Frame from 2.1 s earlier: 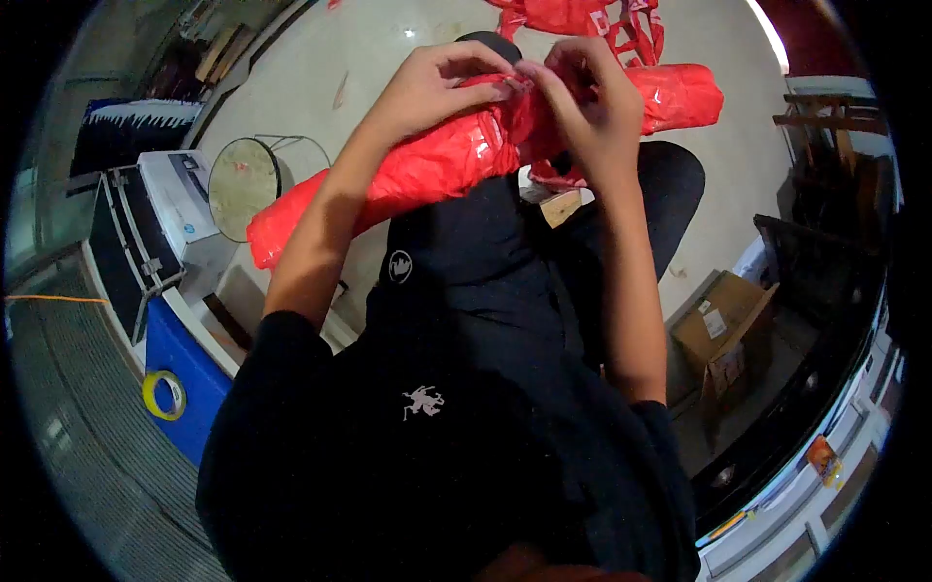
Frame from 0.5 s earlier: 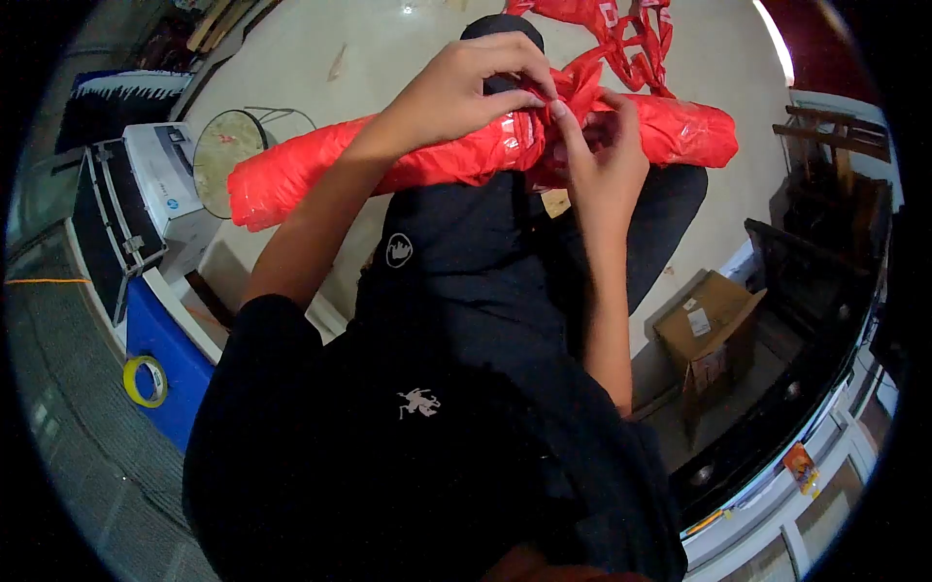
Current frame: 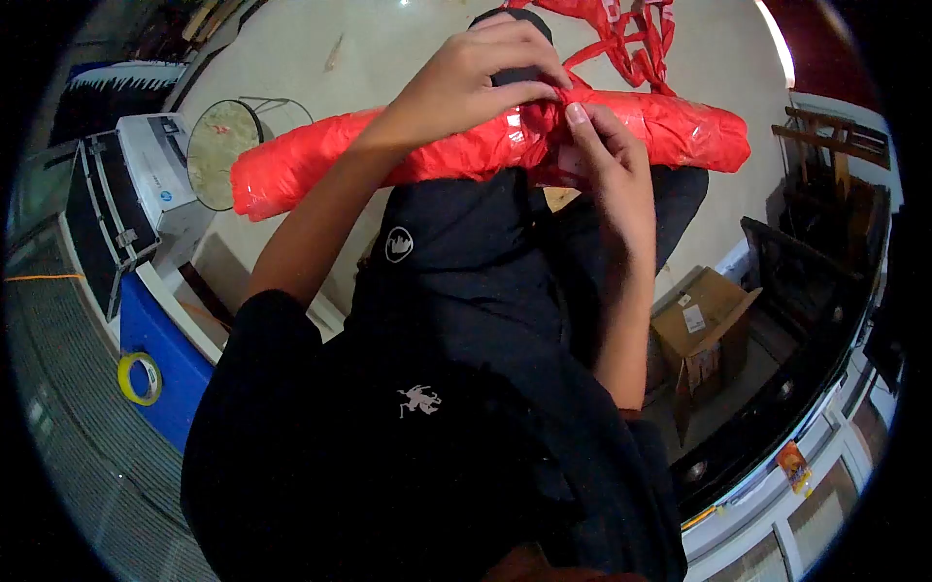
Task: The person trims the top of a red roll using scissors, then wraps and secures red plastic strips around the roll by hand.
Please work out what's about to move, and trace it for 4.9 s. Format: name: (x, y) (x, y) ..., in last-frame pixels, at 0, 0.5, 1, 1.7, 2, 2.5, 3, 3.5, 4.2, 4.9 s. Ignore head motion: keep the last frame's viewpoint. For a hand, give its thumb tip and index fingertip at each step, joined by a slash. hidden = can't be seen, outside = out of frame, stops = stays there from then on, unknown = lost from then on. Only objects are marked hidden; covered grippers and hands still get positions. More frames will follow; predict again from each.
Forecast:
long red plastic-wrapped roll: (488, 143) (485, 157) (512, 130) (524, 111) (488, 80) (470, 78) (492, 91) (463, 81) (461, 110) (457, 71)
long red and white plastic strip: (556, 116) (561, 122) (561, 143) (533, 107) (449, 88) (436, 116) (543, 127) (540, 136) (524, 91) (506, 82)
left hand: (546, 90)/(551, 78) (540, 140)/(533, 114) (479, 84)/(465, 81) outside/(543, 0) outside (390, 23)/(398, 34) (444, 137)/(412, 41) (416, 132)/(401, 38) (425, 122)/(402, 111) (467, 107)/(432, 65)
right hand: (576, 108)/(561, 112) (553, 147)/(560, 131) (584, 177)/(597, 180) (529, 120)/(527, 139) (459, 116)/(458, 132) (459, 147)/(456, 158) (551, 113)/(543, 144) (551, 143)/(543, 139) (530, 100)/(536, 111) (517, 90)/(517, 100)

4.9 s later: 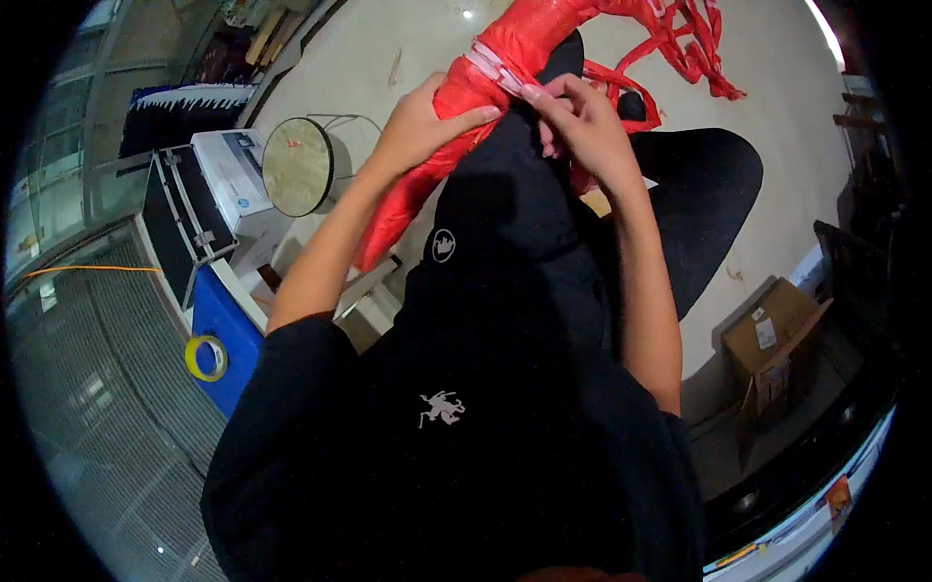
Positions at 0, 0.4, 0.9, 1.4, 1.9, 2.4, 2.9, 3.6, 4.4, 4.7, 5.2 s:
long red plastic-wrapped roll: (481, 80) (513, 114) (547, 129) (498, 119) (488, 115) (516, 105) (536, 96) (521, 94) (519, 97) (514, 99) (535, 95)
long red and white plastic strip: (521, 84) (590, 161) (597, 186) (570, 149) (576, 140) (585, 149) (594, 146) (594, 136) (628, 124) (594, 131) (588, 108)
left hand: (491, 113)/(459, 76) (492, 91)/(533, 118) (551, 197)/(508, 81) (510, 176)/(483, 104) (448, 132)/(495, 127) (529, 137)/(496, 61) (551, 141)/(537, 51) (479, 61)/(536, 85) (531, 146)/(502, 59) (511, 114)/(526, 83) (570, 131)/(532, 42)
right hand: (530, 90)/(538, 101) (559, 80)/(565, 116) (582, 101)/(579, 145) (562, 127)/(562, 138) (546, 91)/(544, 92) (565, 68)/(563, 95) (594, 117)/(581, 123) (591, 47)/(561, 70) (622, 89)/(611, 88) (592, 64)/(580, 62) (557, 41)/(557, 78)

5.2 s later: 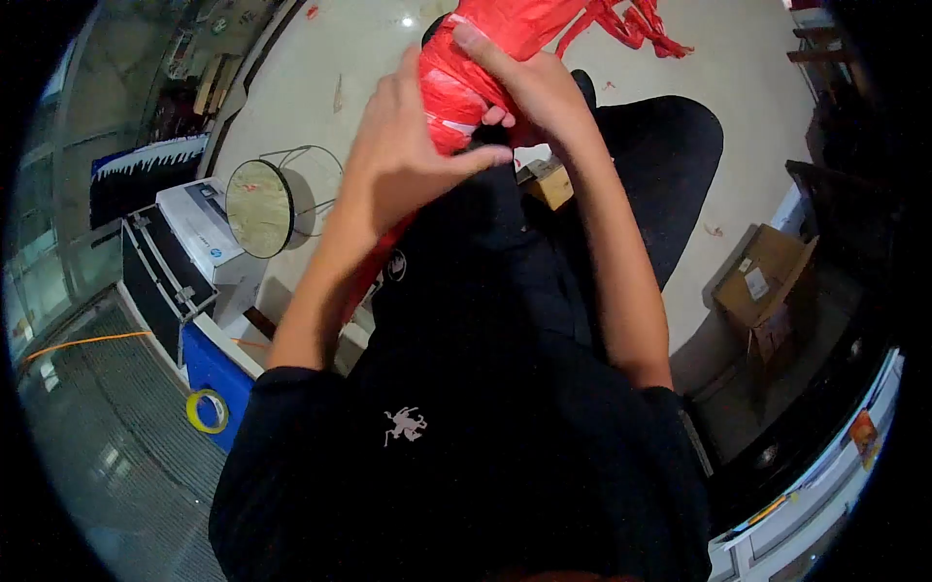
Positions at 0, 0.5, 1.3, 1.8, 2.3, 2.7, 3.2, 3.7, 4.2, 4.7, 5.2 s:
long red plastic-wrapped roll: (451, 102) (420, 91) (451, 97) (445, 101) (461, 106) (432, 93) (442, 123) (472, 93) (424, 119) (409, 97) (440, 112)
long red and white plastic strip: (510, 102) (539, 102) (541, 98) (540, 83) (540, 92) (549, 81) (547, 84) (549, 96) (531, 100) (530, 59) (539, 90)
left hand: (492, 131)/(439, 49) (454, 96)/(429, 33) (492, 127)/(437, 50) (426, 100)/(459, 86) (499, 145)/(450, 49) (460, 115)/(438, 62) (425, 88)/(511, 135) (514, 129)/(446, 50) (465, 107)/(452, 83) (423, 85)/(445, 73) (419, 63)/(434, 20)
right hand: (462, 42)/(475, 78) (529, 62)/(526, 54) (514, 61)/(535, 93) (534, 57)/(524, 42) (517, 21)/(522, 58) (531, 50)/(526, 60) (535, 33)/(524, 61) (520, 31)/(541, 68) (515, 40)/(531, 72) (531, 45)/(535, 52) (530, 15)/(509, 27)

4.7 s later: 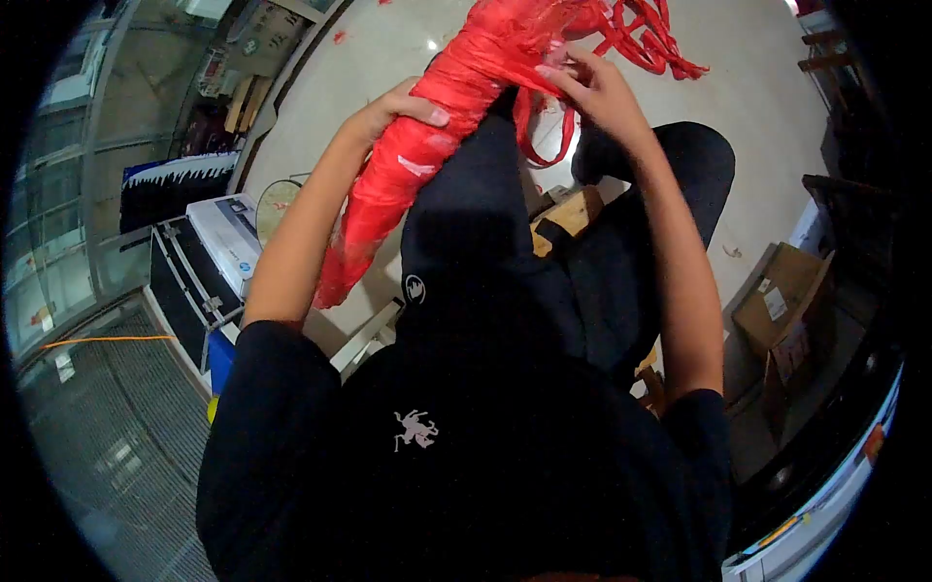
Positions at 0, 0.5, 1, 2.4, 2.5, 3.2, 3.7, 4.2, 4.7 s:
long red plastic-wrapped roll: (430, 128) (457, 144) (452, 139) (437, 155) (435, 159) (437, 146) (434, 143) (487, 160) (463, 139)
long red and white plastic strip: (542, 90) (547, 122) (538, 115) (538, 137) (540, 142) (539, 117) (561, 96) (595, 146) (583, 109)
left hand: (442, 118)/(463, 105) (436, 100)/(451, 54) (496, 118)/(462, 63) (492, 132)/(479, 105) (490, 139)/(485, 116) (452, 95)/(483, 83) (489, 124)/(479, 70) (531, 113)/(567, 124) (527, 131)/(521, 95)
right hand: (542, 76)/(547, 83) (536, 50)/(519, 61) (525, 104)/(518, 97) (501, 82)/(512, 101) (509, 92)/(527, 115) (523, 73)/(523, 69) (571, 90)/(568, 85) (590, 76)/(577, 72) (587, 107)/(583, 113)

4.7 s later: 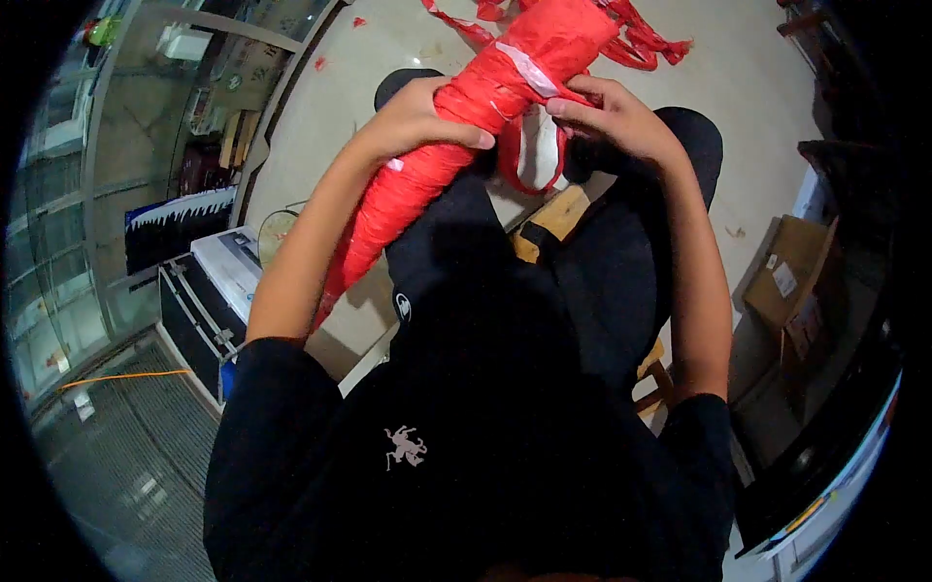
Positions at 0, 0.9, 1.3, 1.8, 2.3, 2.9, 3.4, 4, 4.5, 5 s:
long red plastic-wrapped roll: (430, 157) (411, 154) (436, 157) (488, 144) (451, 144) (466, 148) (439, 141) (507, 141) (473, 162) (463, 147)
long red and white plastic strip: (546, 109) (534, 108) (557, 140) (568, 142) (559, 146) (583, 112) (593, 104) (627, 129) (648, 124) (591, 114)
left hand: (489, 141)/(484, 104) (478, 142)/(457, 68) (465, 145)/(500, 146) (545, 186)/(499, 91) (468, 175)/(492, 114) (523, 133)/(489, 59) (478, 167)/(483, 95) (560, 167)/(506, 35) (447, 193)/(519, 130) (527, 139)/(473, 62)
right hand: (547, 107)/(548, 113) (529, 104)/(550, 122) (545, 130)/(539, 89) (553, 68)/(550, 83) (545, 133)/(544, 75) (568, 89)/(558, 104) (578, 88)/(571, 63) (573, 32)/(576, 52) (611, 106)/(607, 25) (527, 44)/(569, 39)

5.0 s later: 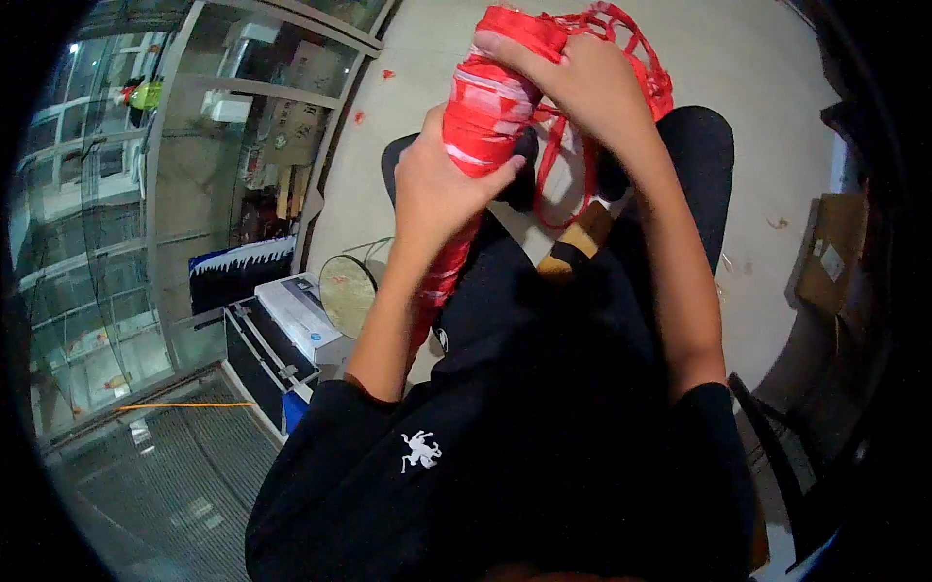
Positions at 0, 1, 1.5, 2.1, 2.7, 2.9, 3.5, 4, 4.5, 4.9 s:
long red plastic-wrapped roll: (463, 182) (487, 167) (440, 177) (455, 179) (467, 187) (459, 187) (421, 167) (433, 178) (417, 170) (427, 158)
long red and white plastic strip: (568, 131) (599, 122) (573, 105) (570, 126) (583, 138) (591, 142) (529, 136) (547, 162) (540, 166) (537, 164)
left hand: (517, 166)/(461, 107) (549, 190)/(498, 74) (457, 158)/(451, 84) (485, 105)/(506, 92) (516, 148)/(479, 85) (507, 158)/(509, 102) (486, 173)/(424, 100) (446, 175)/(482, 149) (454, 165)/(465, 133) (443, 140)/(478, 118)
right hand: (492, 84)/(536, 67) outside/(566, 6) (553, 94)/(540, 97) (573, 70)/(567, 80) (587, 72)/(587, 87) (603, 80)/(586, 92) (502, 62)/(513, 53) (533, 149)/(535, 112) (515, 145)/(517, 126) (513, 140)/(516, 147)

